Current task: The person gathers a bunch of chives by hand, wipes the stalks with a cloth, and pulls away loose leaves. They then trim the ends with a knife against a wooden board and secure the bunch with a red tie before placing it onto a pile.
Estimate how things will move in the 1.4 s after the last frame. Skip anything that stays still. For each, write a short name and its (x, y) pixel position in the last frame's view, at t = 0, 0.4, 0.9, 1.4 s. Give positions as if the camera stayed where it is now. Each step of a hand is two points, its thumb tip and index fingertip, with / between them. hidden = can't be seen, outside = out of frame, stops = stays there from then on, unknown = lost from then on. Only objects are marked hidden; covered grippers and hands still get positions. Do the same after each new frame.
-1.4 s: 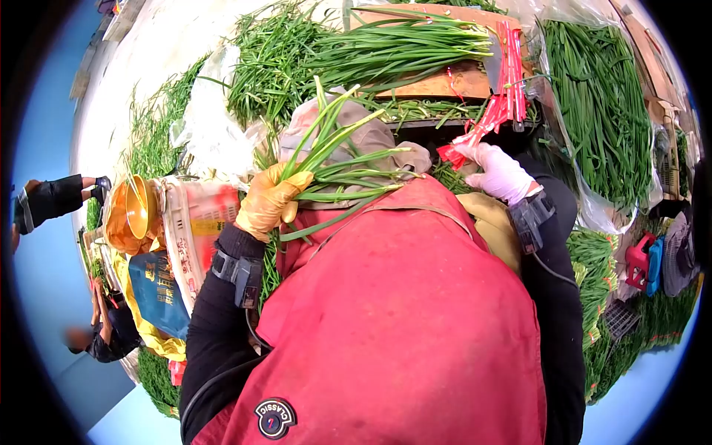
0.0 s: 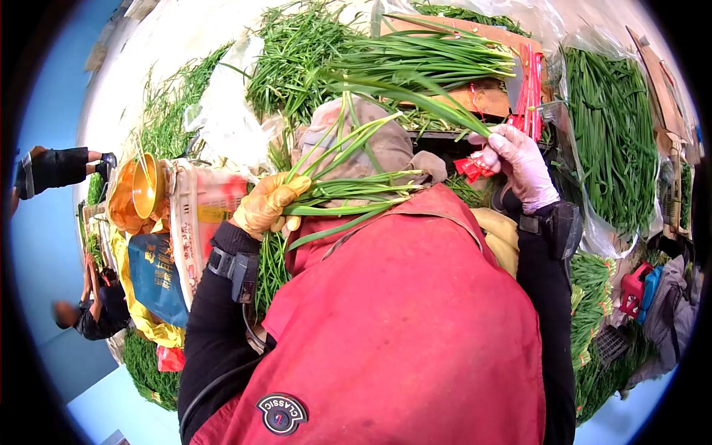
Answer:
loose bunch of chives: (337, 184) (337, 187) (336, 193) (341, 204)
small bunch of chive stalks: (428, 103) (337, 142) (380, 140) (399, 148)
left hand: (303, 178)/(306, 196) (305, 181)/(307, 196) (278, 187)/(285, 187) (337, 159)/(339, 118)
right hand: (491, 135)/(478, 138) (385, 127)/(376, 120) (453, 131)/(444, 118) (471, 142)/(461, 126)

